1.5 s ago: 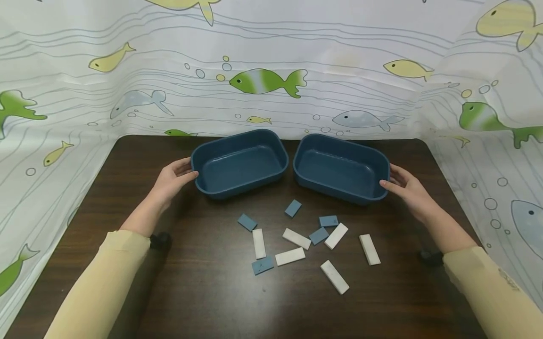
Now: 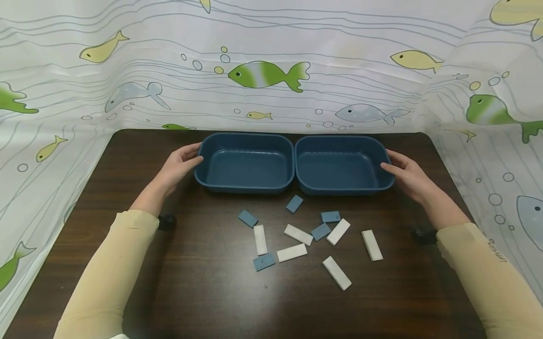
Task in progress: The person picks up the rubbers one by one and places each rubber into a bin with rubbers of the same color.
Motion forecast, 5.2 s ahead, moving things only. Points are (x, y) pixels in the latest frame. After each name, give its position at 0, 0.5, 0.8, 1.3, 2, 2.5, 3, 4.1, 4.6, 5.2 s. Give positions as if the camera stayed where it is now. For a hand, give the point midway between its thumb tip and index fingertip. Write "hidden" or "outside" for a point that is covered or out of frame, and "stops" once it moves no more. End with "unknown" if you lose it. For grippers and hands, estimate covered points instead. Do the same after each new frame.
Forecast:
white rectangular eraser: (372, 245) (372, 245) (372, 245) (372, 245) (372, 245) (372, 245) (373, 245) (341, 204) (316, 187) (283, 168)
right hand: (379, 156) (400, 168) (405, 186) (386, 211) (367, 235) (363, 243) (364, 240) (337, 194) (313, 174) (278, 156)

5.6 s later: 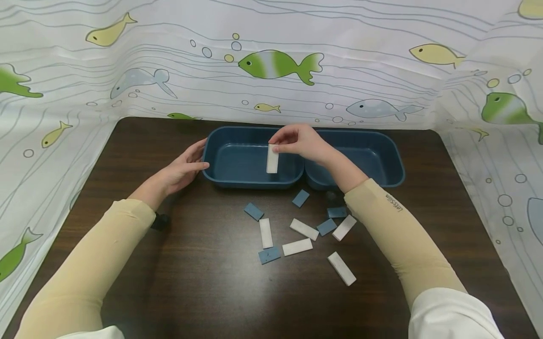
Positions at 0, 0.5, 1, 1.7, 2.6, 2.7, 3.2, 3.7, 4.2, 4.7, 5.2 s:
white rectangular eraser: (272, 158) (252, 158) (237, 159) (226, 162) stops
right hand: (268, 146) (246, 146) (231, 147) (219, 151) (220, 154) (220, 155) (220, 155) (220, 155) (222, 151) (224, 153) (245, 167)

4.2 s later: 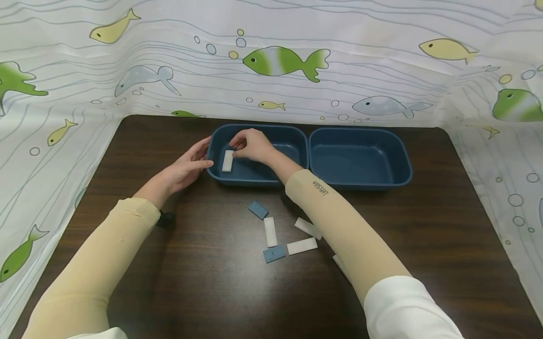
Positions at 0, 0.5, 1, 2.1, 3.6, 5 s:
right hand: (226, 150) (228, 151) (249, 165) (329, 193) (357, 220) (355, 222)

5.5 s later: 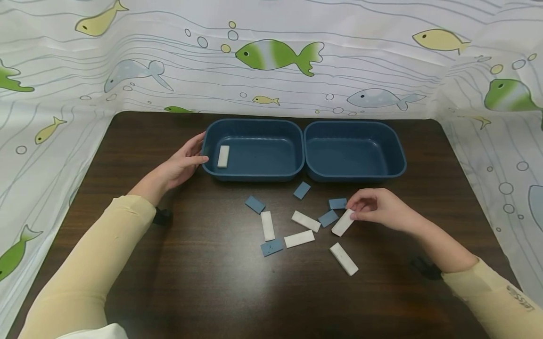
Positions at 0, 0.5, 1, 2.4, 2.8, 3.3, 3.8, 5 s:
white rectangular eraser: (344, 222) (338, 219) (324, 201) (276, 166) (266, 158) (258, 155) (250, 155) (238, 154)
right hand: (347, 215) (341, 211) (325, 192) (273, 154) (262, 143) (253, 142) (244, 143) (231, 142)

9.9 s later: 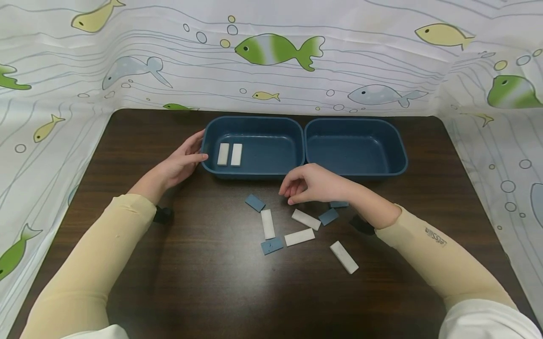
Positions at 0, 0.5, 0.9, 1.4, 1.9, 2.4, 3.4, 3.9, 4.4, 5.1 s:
white rectangular eraser: (306, 219) (306, 219) (306, 219) (306, 219) (306, 220) (306, 221) (304, 218) (301, 212) (289, 201) (277, 184)
right hand: (282, 200) (291, 211) (295, 214) (295, 217) (295, 217) (294, 218) (290, 216) (288, 209) (277, 196) (269, 176)

